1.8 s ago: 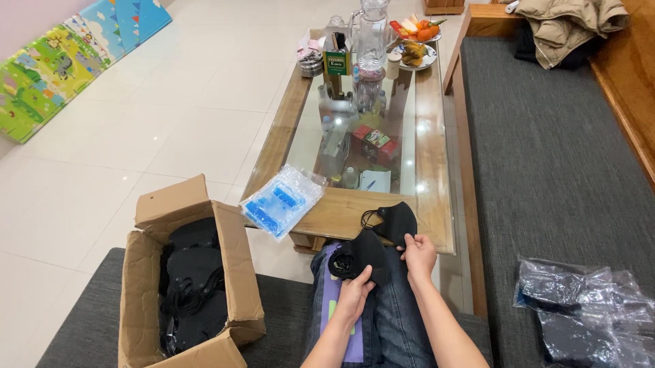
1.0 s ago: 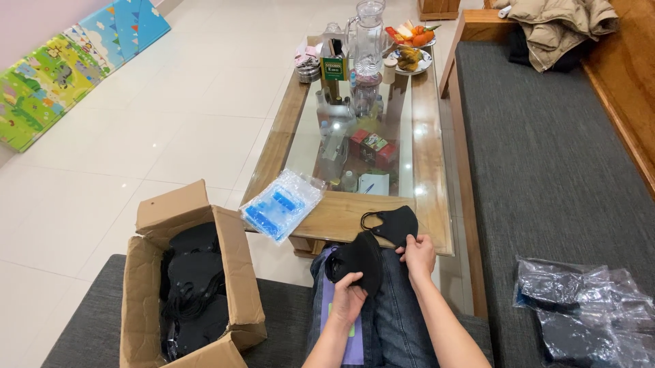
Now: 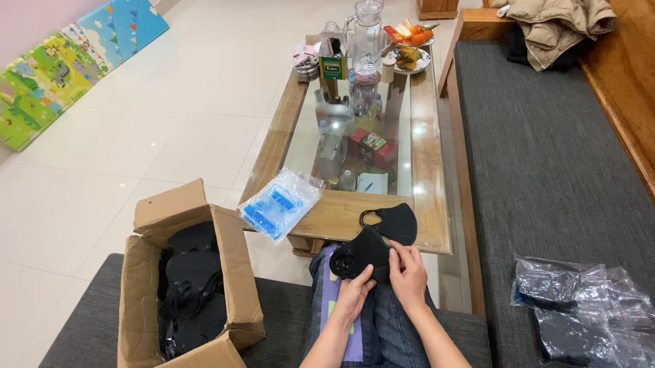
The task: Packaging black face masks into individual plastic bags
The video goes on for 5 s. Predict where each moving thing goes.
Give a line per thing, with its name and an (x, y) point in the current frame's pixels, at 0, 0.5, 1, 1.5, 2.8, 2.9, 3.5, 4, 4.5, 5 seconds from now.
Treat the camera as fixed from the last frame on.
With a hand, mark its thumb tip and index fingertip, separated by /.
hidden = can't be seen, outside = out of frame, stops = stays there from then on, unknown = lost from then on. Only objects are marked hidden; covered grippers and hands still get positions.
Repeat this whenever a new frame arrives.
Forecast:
black face mask: hidden hidden (376, 244) (371, 239) (397, 226) (397, 226) (397, 226) (397, 226) (397, 226) hidden
black face mask: hidden hidden hidden hidden hidden hidden hidden (372, 252) (372, 246) (396, 225)
right hand: (393, 251)/(390, 242) (381, 251)/(382, 237) (380, 266)/(382, 258) (389, 248)/(387, 242) (381, 253)/(386, 236) (377, 262)/(384, 239) (380, 267)/(384, 247) (380, 271)/(381, 267) (387, 260)/(385, 256) (410, 233)/(414, 234)

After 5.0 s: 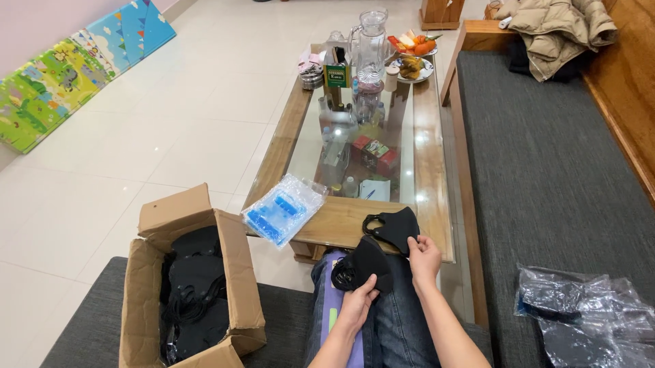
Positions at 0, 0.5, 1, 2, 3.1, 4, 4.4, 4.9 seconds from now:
right hand: (411, 237)/(414, 238) (409, 241)/(421, 232) (401, 243)/(406, 231) (380, 268)/(385, 250) (385, 268)/(389, 262) (384, 269)/(389, 271) (385, 269)/(387, 262) (372, 259)/(375, 239)

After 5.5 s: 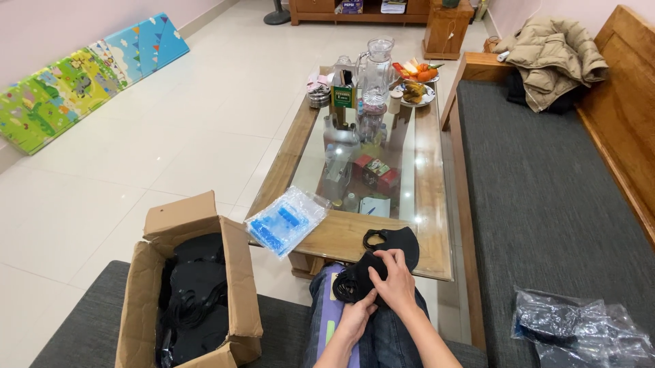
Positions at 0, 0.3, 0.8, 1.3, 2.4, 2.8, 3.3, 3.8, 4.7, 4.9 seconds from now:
black face mask: hidden hidden (375, 267) (376, 252) (399, 248) stops
right hand: (371, 268)/(375, 255) (375, 281)/(381, 260) (380, 285)/(382, 283) (392, 264)/(394, 258) (394, 274)/(395, 269) (390, 282)/(390, 274) (385, 284)/(388, 273) (385, 286)/(388, 273) (374, 277)/(378, 257) (375, 275)/(377, 256)

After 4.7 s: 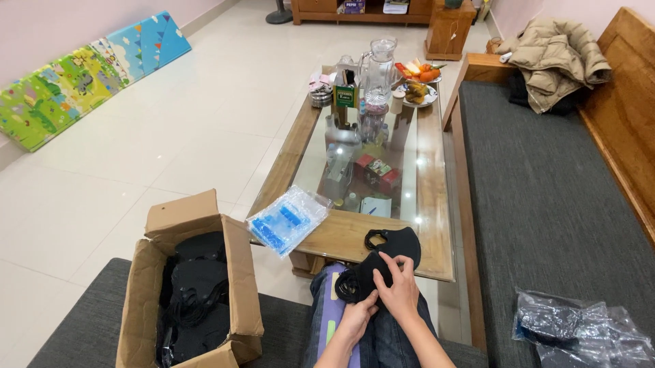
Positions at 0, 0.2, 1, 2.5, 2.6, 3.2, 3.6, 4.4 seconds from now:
black face mask: hidden hidden (378, 270) (400, 243) stops
right hand: (376, 272)/(381, 253) (377, 271)/(380, 252) (384, 283)/(388, 276) (411, 254)/(414, 257) (410, 254)/(414, 256) (398, 275)/(398, 271) (394, 278)/(392, 276) (390, 280)/(390, 271)

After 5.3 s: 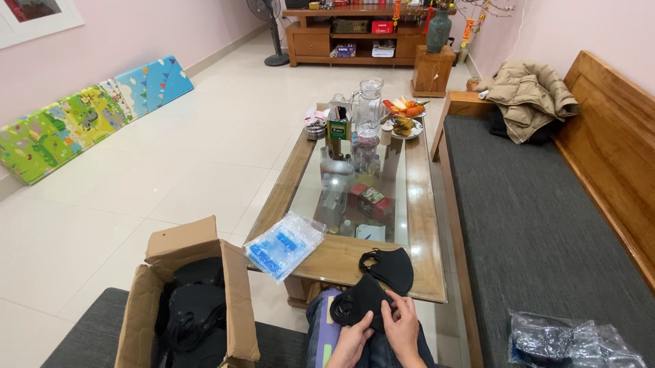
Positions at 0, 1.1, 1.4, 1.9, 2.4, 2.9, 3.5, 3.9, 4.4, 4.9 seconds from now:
black face mask: hidden hidden hidden hidden hidden (373, 288) (391, 268) stops
right hand: (384, 301)/(385, 291) (374, 292)/(373, 274) (372, 294)/(376, 294) (380, 314)/(381, 289) (381, 314)/(382, 292) (384, 303)/(383, 296) (401, 278)/(407, 278) (399, 279)/(407, 275) (375, 310)/(380, 290) (377, 311)/(379, 310)

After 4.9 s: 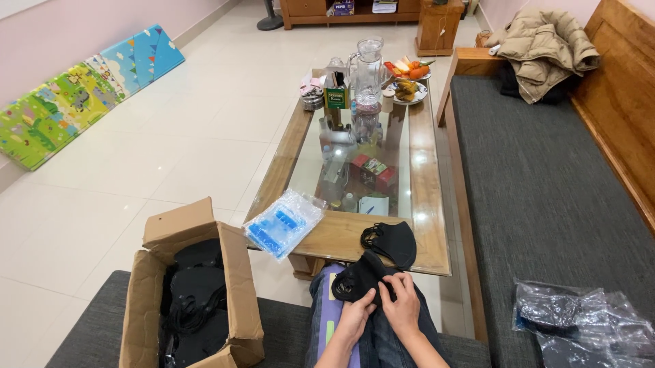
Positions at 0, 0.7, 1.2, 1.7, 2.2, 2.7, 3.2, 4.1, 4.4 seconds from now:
black face mask: (375, 267) (375, 266) (393, 237) (398, 241) stops
black face mask: hidden hidden hidden hidden hidden hidden hidden (376, 268) (375, 255)
right hand: (381, 282)/(383, 281) (385, 280)/(383, 274) (403, 247)/(408, 250) (406, 253)/(414, 253) (401, 256)/(406, 247) (383, 286)/(387, 266) (385, 287)/(390, 267) (388, 287)/(386, 282) (393, 269)/(395, 265)

